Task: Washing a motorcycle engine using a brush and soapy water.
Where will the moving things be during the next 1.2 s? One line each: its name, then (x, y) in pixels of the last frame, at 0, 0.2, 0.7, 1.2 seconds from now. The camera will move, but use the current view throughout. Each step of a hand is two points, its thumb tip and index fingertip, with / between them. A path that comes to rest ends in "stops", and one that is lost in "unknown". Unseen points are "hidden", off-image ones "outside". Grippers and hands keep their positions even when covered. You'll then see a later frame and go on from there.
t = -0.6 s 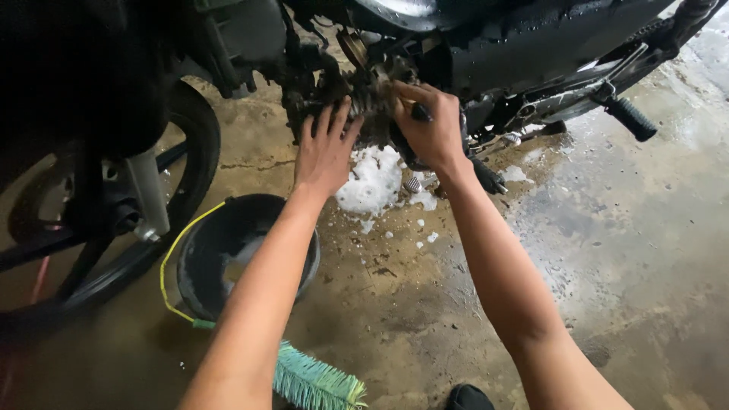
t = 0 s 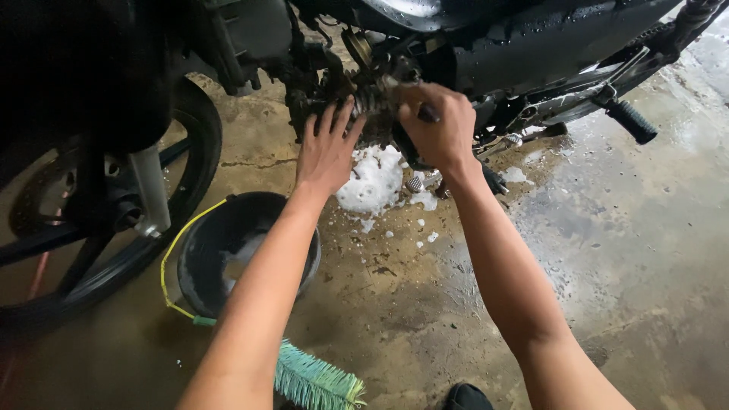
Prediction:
right hand: (402, 107)/(399, 92) (399, 115)/(396, 105) (401, 120)/(402, 112) (403, 113)/(398, 100)

